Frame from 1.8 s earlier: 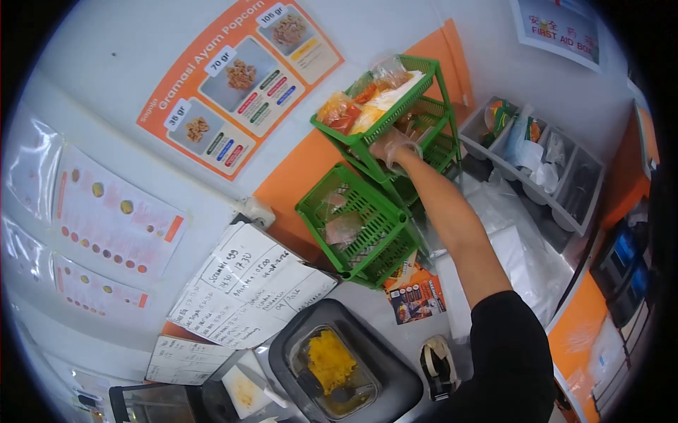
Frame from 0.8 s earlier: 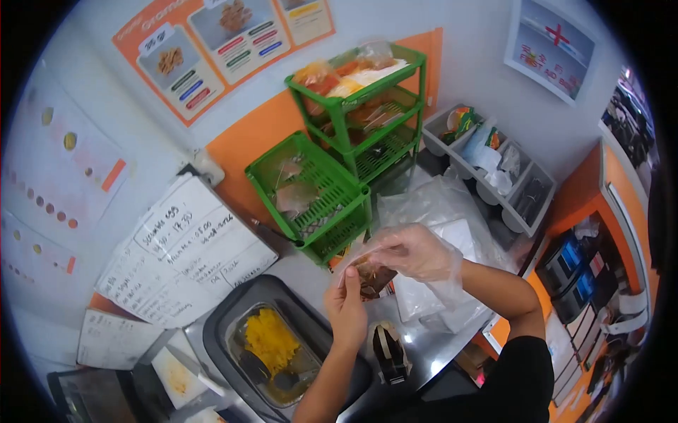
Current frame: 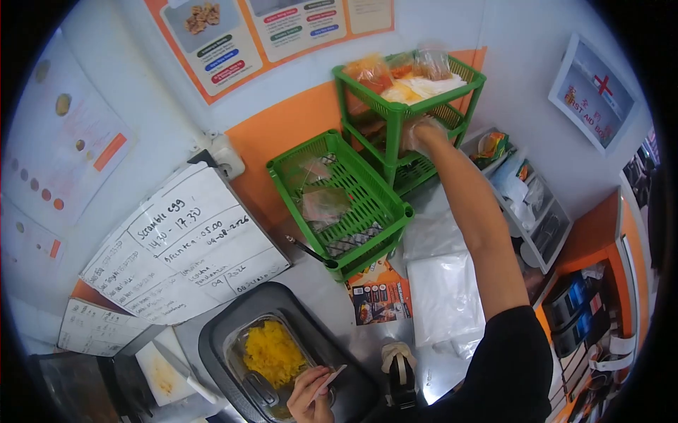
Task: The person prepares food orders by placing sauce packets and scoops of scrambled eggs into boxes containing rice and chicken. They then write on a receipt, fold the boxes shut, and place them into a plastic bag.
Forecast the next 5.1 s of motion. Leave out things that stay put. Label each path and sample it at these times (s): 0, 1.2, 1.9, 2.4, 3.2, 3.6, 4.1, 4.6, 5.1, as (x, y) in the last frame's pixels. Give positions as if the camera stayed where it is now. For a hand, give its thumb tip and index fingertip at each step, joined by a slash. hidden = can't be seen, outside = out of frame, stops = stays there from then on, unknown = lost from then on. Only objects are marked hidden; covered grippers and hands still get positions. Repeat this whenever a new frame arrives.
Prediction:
clear packet of brown sauce: (329, 381) outside outside outside outside outside stops
clear packet of brown sauce: (333, 379) outside outside outside outside outside outside stops
black mesh food cover: (281, 360) (281, 360) (281, 360) (281, 360) (281, 360) (281, 360) (281, 360) (281, 360) (284, 377)
left hand: (324, 386)/(328, 374) outside outside outside outside outside outside outside outside/(254, 419)
right hand: (402, 139)/(405, 126) outside outside outside outside outside outside outside (376, 414)/(374, 398)

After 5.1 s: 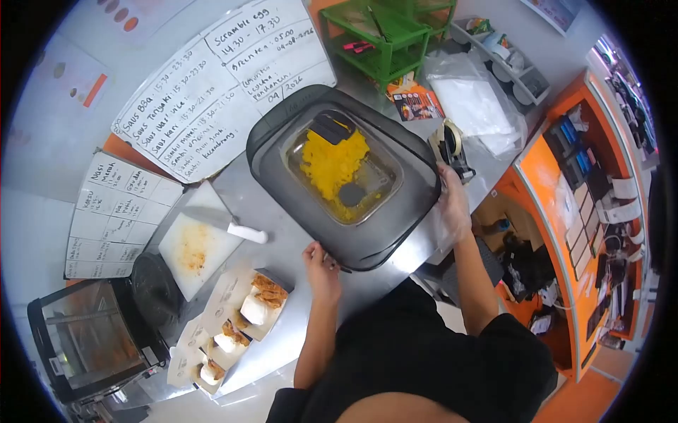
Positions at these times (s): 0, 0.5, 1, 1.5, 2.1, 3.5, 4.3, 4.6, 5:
black mesh food cover: (345, 174) (285, 72) (257, 82) (255, 94) stops
grey measuring scoop: (352, 195) (352, 195) (352, 196) (342, 175) (351, 187) (334, 163) (354, 207) stops
left hand: (313, 243)/(315, 237) (182, 122)/(188, 105) (168, 112)/(177, 101) (363, 234)/(341, 222) (371, 238)/(346, 221) (371, 239)/(345, 221) (367, 239)/(342, 223) (372, 238)/(344, 222) (371, 234)/(337, 220)
right hand: (448, 171)/(439, 164) (383, 90)/(388, 80) (373, 186)/(369, 185) (366, 180)/(365, 178) (372, 188)/(371, 187) (358, 175)/(353, 171) (377, 219)/(376, 213) (368, 223)/(370, 219) (372, 199)/(374, 206)

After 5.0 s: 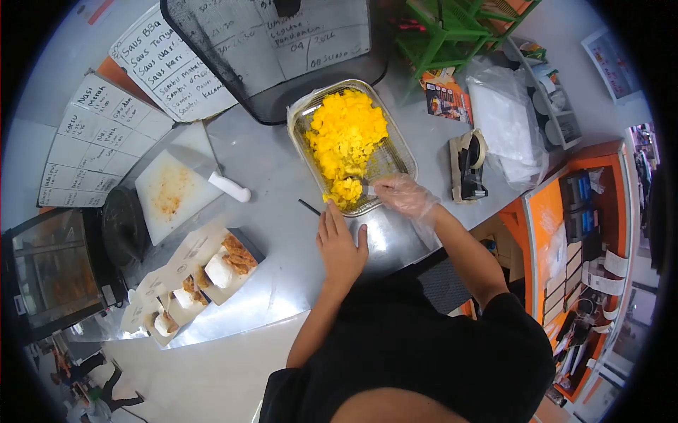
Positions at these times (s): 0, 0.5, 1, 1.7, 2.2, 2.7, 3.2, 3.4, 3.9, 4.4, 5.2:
grey measuring scoop: (350, 189) (344, 178) (347, 198) (375, 168) (285, 233) (210, 286) (217, 278) (211, 294) (224, 271) (382, 167) (353, 142)
portion of scrambled egg: hidden hidden (344, 199) (371, 166) (288, 229) (218, 292) stops
left hand: (363, 224)/(331, 200) (354, 219)/(330, 195) (358, 218)/(331, 195) (348, 200)/(331, 177) (213, 300)/(206, 296) (213, 307)/(209, 301) (216, 306)/(210, 300) (216, 306)/(212, 302) (232, 312)/(225, 307) (271, 288)/(268, 283) (368, 219)/(347, 199)
right hand: (375, 187)/(375, 194) (365, 199)/(366, 193) (368, 199)/(366, 202) (398, 176)/(391, 174) (308, 235)/(304, 232) (236, 301)/(227, 291) (234, 288)/(231, 283) (229, 300)/(224, 293) (244, 278)/(241, 276) (394, 192)/(392, 180) (376, 167)/(373, 160)

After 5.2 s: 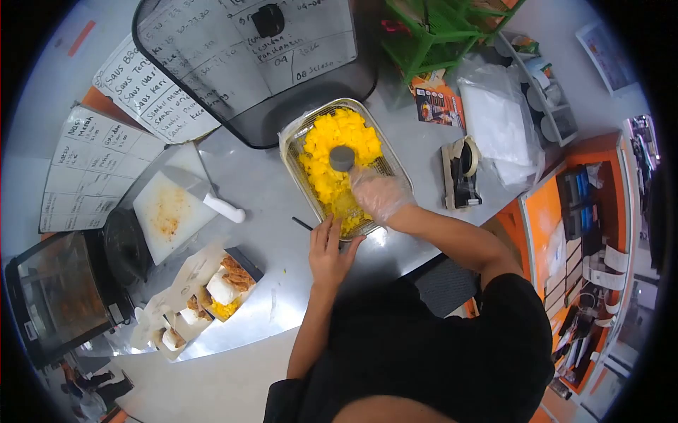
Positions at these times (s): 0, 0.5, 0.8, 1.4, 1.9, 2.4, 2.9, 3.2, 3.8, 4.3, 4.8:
grey measuring scoop: (342, 159) (350, 164) (356, 161) (347, 165) (345, 202) (342, 206) (345, 195) (367, 176) (363, 177) (205, 331) (179, 326)
portion of scrambled egg: hidden hidden hidden hidden hidden (336, 213) (343, 195) (366, 173) (362, 174) (210, 323) (186, 329)
left hand: (361, 235)/(339, 218) (357, 223)/(337, 208) (358, 223)/(338, 208) (358, 225)/(334, 209) (355, 227)/(321, 205) (355, 226)/(323, 208) (358, 225)/(328, 201) (349, 224)/(331, 205) (309, 247)/(298, 240) (170, 328)/(163, 325) (163, 321)/(162, 317)
right hand: (366, 183)/(364, 175) (366, 183)/(364, 174) (367, 185)/(368, 181) (370, 183)/(366, 176) (371, 214)/(374, 211) (358, 220)/(363, 216) (366, 194)/(373, 203) (387, 176)/(390, 189) (382, 179)/(386, 188) (215, 326)/(225, 331) (195, 338)/(194, 332)

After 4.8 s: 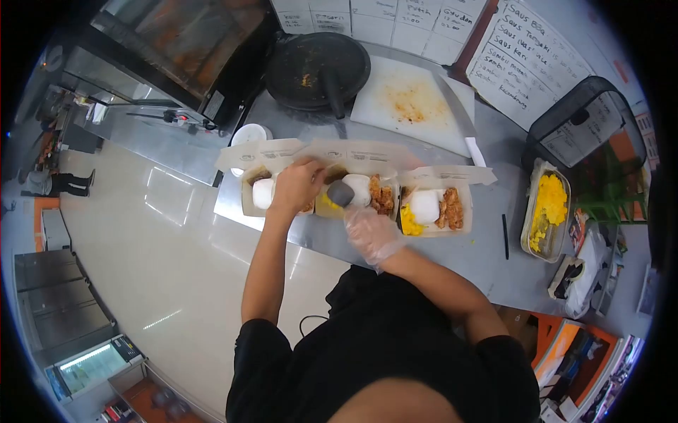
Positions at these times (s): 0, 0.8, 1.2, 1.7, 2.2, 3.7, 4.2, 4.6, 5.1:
grey measuring scoop: (340, 194) (407, 211) (554, 231) (563, 216) (554, 219) (546, 224) (538, 239) (542, 235) (536, 240)
left hand: (324, 171)/(322, 166) (328, 183)/(326, 172) (496, 221)/(496, 212) (532, 236)/(527, 233) (528, 235)/(525, 242) (528, 235)/(525, 242) (528, 235)/(525, 238) stops
right hand: (351, 223)/(353, 216) (429, 231)/(413, 230) (548, 247)/(550, 241) (553, 235)/(553, 231) (549, 237)/(550, 233) (546, 242)/(544, 240) (539, 256)/(537, 257) (547, 245)/(545, 247) (542, 255)/(541, 254)

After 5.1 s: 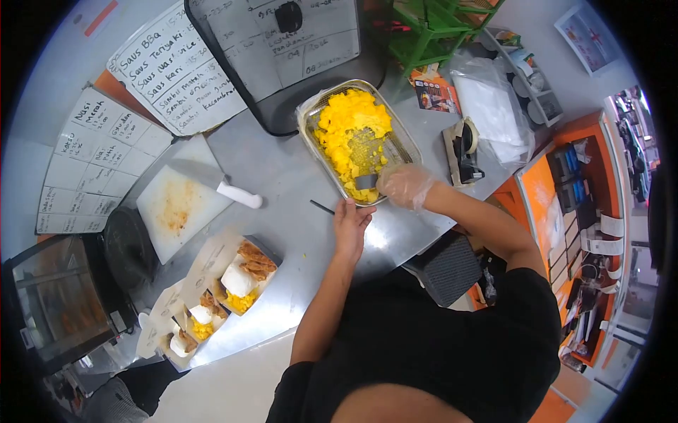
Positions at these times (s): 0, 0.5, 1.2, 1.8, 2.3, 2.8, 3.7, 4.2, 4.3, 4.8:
grey measuring scoop: (366, 182) (368, 169) (362, 186) (355, 176) (360, 188) (380, 156) (189, 360) (183, 342) (185, 338) (168, 348)
portion of scrambled egg: hidden hidden (358, 190) (356, 189) (360, 191) (377, 156) (188, 360) (182, 342) (184, 338) (169, 353)
left hand: (349, 196)/(353, 194) (352, 200)/(353, 193) (356, 203)/(356, 196) (356, 204)/(357, 196) (356, 203)/(357, 195) (356, 203)/(355, 195) (262, 375)/(269, 370) (182, 348)/(166, 342) (182, 346)/(165, 340) (173, 367)/(166, 364)
right hand: (389, 187)/(390, 185) (384, 177)/(382, 167) (364, 198)/(378, 186) (364, 195)/(369, 165) (365, 197)/(374, 180) (378, 156)/(385, 154) (184, 361)/(195, 350) (177, 347)/(183, 334) (179, 342)/(187, 329) (168, 355)/(169, 339)

